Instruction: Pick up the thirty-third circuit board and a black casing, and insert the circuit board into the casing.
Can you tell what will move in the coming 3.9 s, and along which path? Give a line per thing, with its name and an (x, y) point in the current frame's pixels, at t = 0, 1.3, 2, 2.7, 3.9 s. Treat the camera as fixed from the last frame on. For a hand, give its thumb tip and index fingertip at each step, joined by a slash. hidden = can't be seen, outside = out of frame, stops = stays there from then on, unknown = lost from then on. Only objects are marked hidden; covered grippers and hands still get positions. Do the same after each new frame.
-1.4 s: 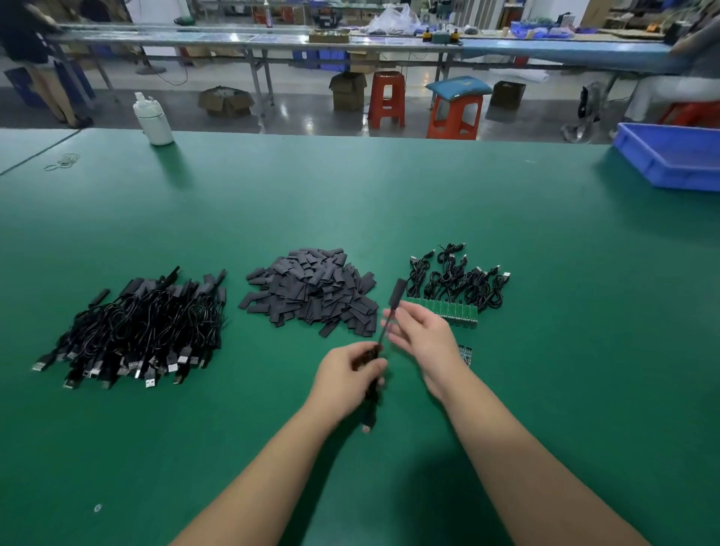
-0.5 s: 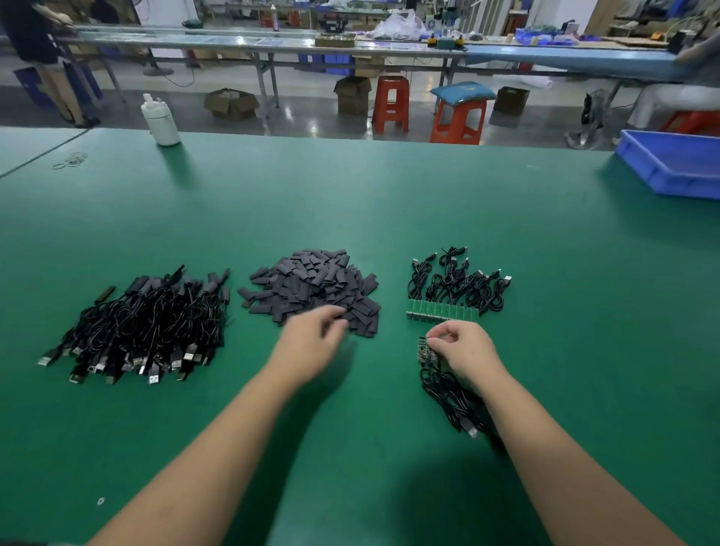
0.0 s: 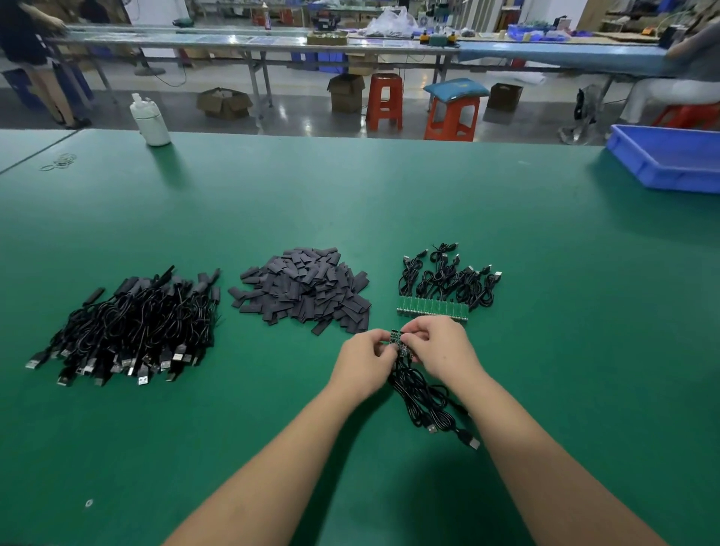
black USB cable with circuit board: (409, 388) (431, 379) (349, 391) (396, 391) (392, 394)
black USB cable with circuit board: (421, 394) (415, 384) (436, 381) (460, 377) (460, 377)
black USB cable with circuit board: (434, 399) (455, 378) (463, 383) (473, 389) (473, 389)
left hand: (395, 344)/(394, 336) (398, 338)/(406, 341) (346, 332)/(348, 339) (305, 313)/(307, 310) (303, 302)/(294, 300)
right hand: (403, 334)/(400, 333) (448, 321)/(440, 324) (391, 373)/(400, 385) (372, 357)/(371, 345) (369, 358)/(361, 345)

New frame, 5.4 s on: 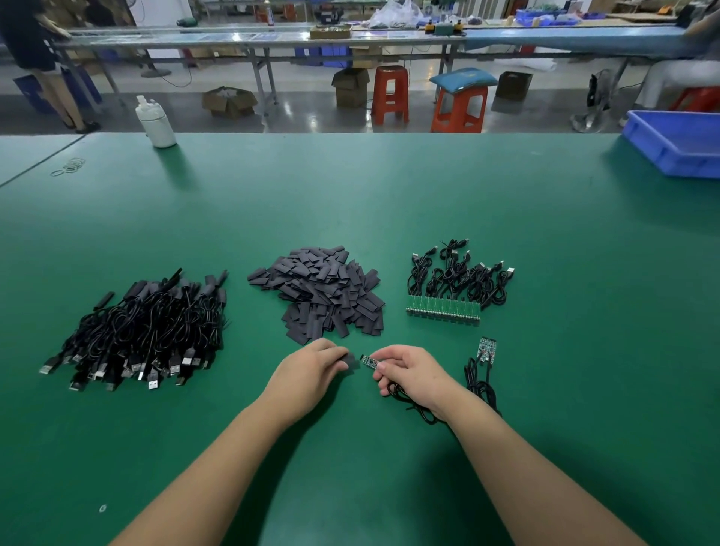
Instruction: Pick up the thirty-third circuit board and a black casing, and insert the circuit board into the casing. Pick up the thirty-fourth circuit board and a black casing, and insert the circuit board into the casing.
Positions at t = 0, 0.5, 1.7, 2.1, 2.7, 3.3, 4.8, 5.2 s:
black USB cable with circuit board: (409, 400) (410, 400) (407, 399) (407, 399) (405, 398) (355, 365) hidden hidden
black USB cable with circuit board: (474, 378) (474, 378) (474, 378) (474, 378) (474, 378) (474, 378) (431, 403) (433, 405)
black USB cable with circuit board: (487, 390) (487, 390) (487, 390) (487, 390) (487, 390) (487, 390) (448, 405) (449, 405)
flat black casing: (350, 361) (356, 364) (366, 368) (370, 371) (375, 364) (349, 320) hidden hidden
left hand: (346, 358)/(349, 348) (350, 363)/(357, 356) (362, 364)/(370, 355) (371, 370)/(375, 364) (367, 372)/(380, 342) (353, 353)/(351, 359) (414, 351)/(415, 361) (413, 349)/(406, 367)
right hand: (382, 367)/(372, 361) (379, 369)/(368, 364) (378, 371)/(366, 362) (378, 371)/(365, 357) (382, 366)/(368, 349) (379, 321)/(378, 307) (422, 344)/(420, 342) (420, 342)/(418, 343)

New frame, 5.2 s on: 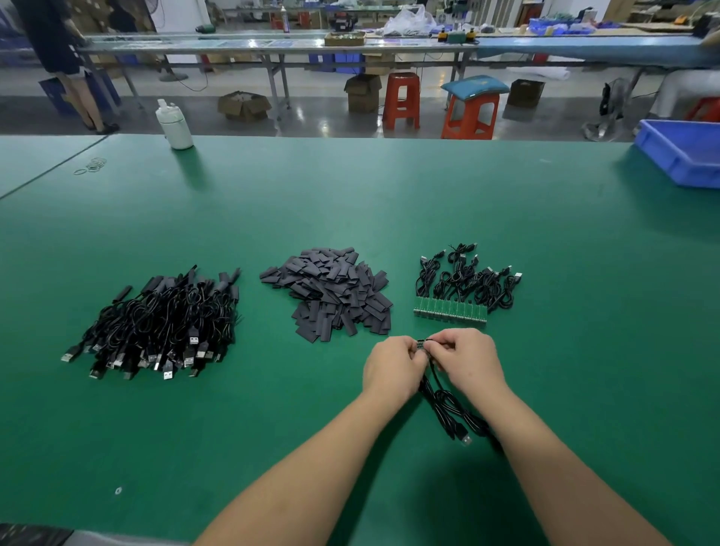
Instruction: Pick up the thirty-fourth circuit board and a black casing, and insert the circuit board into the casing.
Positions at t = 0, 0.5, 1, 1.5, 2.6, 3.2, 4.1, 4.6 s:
black USB cable with circuit board: (439, 404) (443, 409) (441, 409) (392, 388) (407, 396) (404, 396) (408, 400) (409, 401)
black USB cable with circuit board: (454, 405) (454, 412) (452, 417) (457, 397) (481, 385) stops
flat black casing: hidden hidden hidden hidden (319, 327) (311, 347) (341, 367) (353, 366)
left hand: (420, 349)/(413, 366) (422, 353)/(420, 368) (420, 356)/(419, 373) (379, 340)/(383, 346) (318, 326)/(324, 325) (310, 345)/(302, 348) (341, 368)/(343, 358) (350, 369)/(354, 361)
right hand: (427, 343)/(425, 343) (431, 350)/(427, 351) (431, 354)/(426, 356) (474, 328)/(467, 328) (382, 358)/(376, 356) (381, 366)/(380, 346) (381, 371)/(376, 364) (379, 372)/(371, 372)

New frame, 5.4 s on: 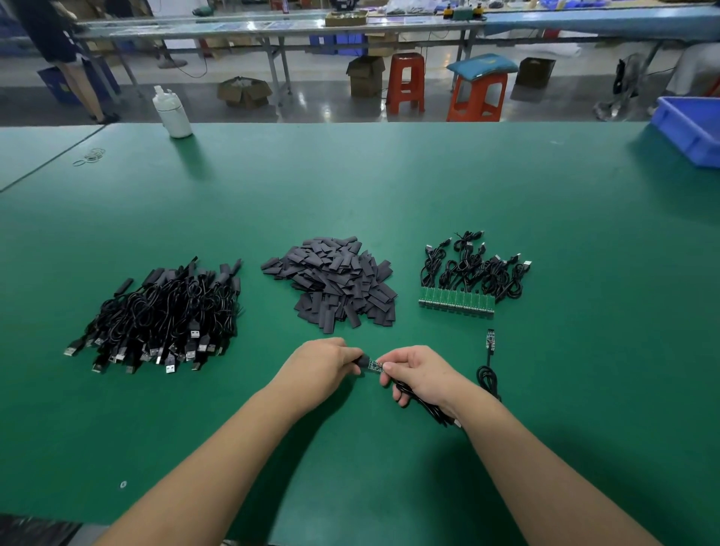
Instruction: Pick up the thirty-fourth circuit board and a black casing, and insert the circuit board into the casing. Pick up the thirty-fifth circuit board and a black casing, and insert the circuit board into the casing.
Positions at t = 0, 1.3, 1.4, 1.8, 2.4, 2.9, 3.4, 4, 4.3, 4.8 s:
black USB cable with circuit board: (414, 395) (411, 395) (409, 394) (406, 384) (398, 350) (187, 317) hidden hidden hidden hidden
black USB cable with circuit board: (487, 377) (487, 377) (487, 377) (487, 377) (487, 377) (490, 384) (472, 376) (425, 386) (423, 386) (410, 385)
flat black casing: (361, 361) hidden hidden (381, 343) (394, 299) (185, 281) hidden hidden hidden hidden
flat black casing: hidden hidden hidden hidden hidden hidden hidden (319, 317) (350, 349) (355, 358)
left hand: (359, 359)/(363, 356) (367, 371)/(381, 355) (364, 372)/(381, 353) (361, 349)/(367, 313) (405, 362)/(400, 360) (191, 294)/(174, 299) (288, 310)/(292, 310) (325, 320)/(318, 326) (345, 349)/(351, 341) (353, 358)/(350, 349)
right hand: (384, 366)/(375, 366) (383, 369)/(367, 368) (384, 370)/(368, 369) (388, 356)/(377, 358) (391, 313)/(386, 309) (481, 338)/(510, 332) (458, 343)/(461, 342) (405, 359)/(400, 348) (406, 357)/(396, 350) (392, 357)/(381, 353)

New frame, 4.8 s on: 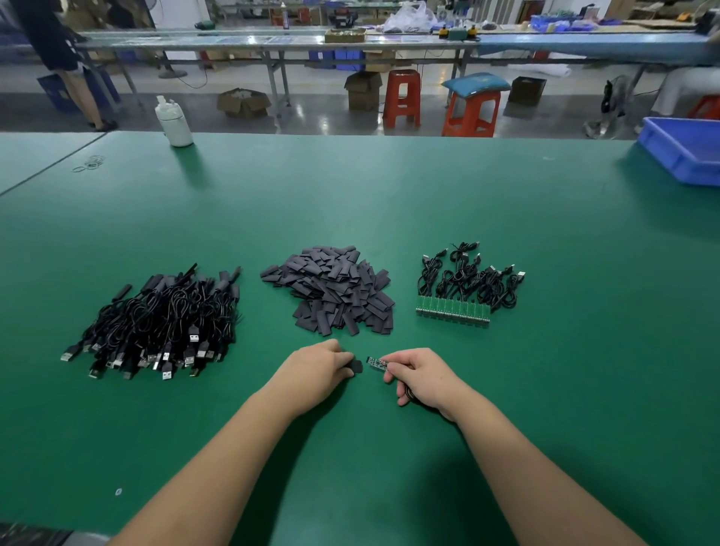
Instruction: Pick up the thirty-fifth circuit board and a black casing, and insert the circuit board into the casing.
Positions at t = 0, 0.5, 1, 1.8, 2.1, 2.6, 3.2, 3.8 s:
flat black casing: (354, 366) (362, 361) (366, 363) (365, 362) (366, 361) (370, 368) (372, 368) (380, 371)
left hand: (352, 366)/(349, 357) (356, 357)/(362, 348) (359, 362)/(370, 351) (357, 362)/(365, 352) (359, 364)/(367, 354) (361, 368)/(373, 363) (365, 368)/(372, 360) (380, 370)/(382, 367)

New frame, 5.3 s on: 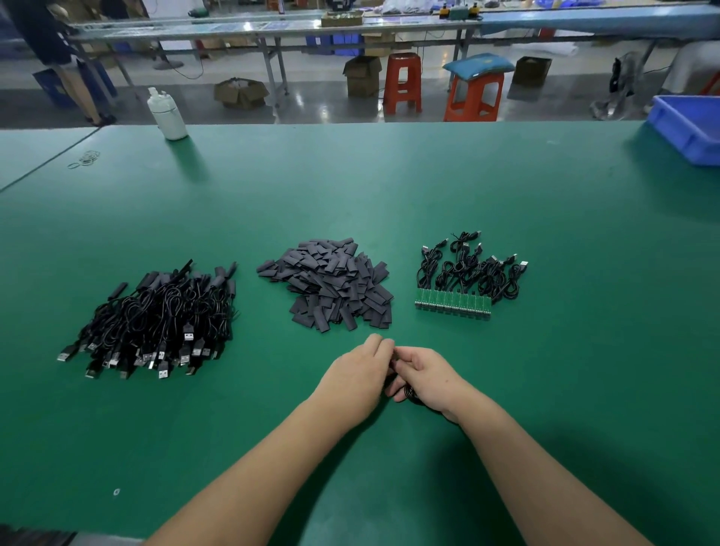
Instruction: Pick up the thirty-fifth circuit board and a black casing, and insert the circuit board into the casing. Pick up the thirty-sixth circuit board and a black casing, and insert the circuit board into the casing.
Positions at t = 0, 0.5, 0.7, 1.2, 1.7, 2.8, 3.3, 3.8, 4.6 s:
black USB cable with circuit board: (409, 392) (382, 346) (295, 331) (210, 316) (239, 319) stops
flat black casing: (393, 360) (390, 296) (362, 293) (302, 287) (251, 282) stops
green circuit board strip with cables: (456, 301) (456, 301) (456, 301) (456, 301) (456, 301) (434, 365) (444, 382) (489, 319) (500, 329)
left hand: (384, 367)/(389, 349) (388, 364)/(393, 367) (316, 320)/(315, 315) (219, 295)/(184, 285) (346, 347)/(342, 318) (344, 345)/(336, 322) (343, 346)/(338, 323) (343, 344)/(340, 321) (464, 324)/(468, 338)
right hand: (395, 364)/(373, 360) (390, 313)/(385, 301) (411, 325)/(417, 311) (440, 361)/(443, 349) (446, 336)/(450, 321) (449, 332)/(461, 321) (451, 379)/(455, 342) (495, 318)/(502, 315) (478, 311)/(493, 321)

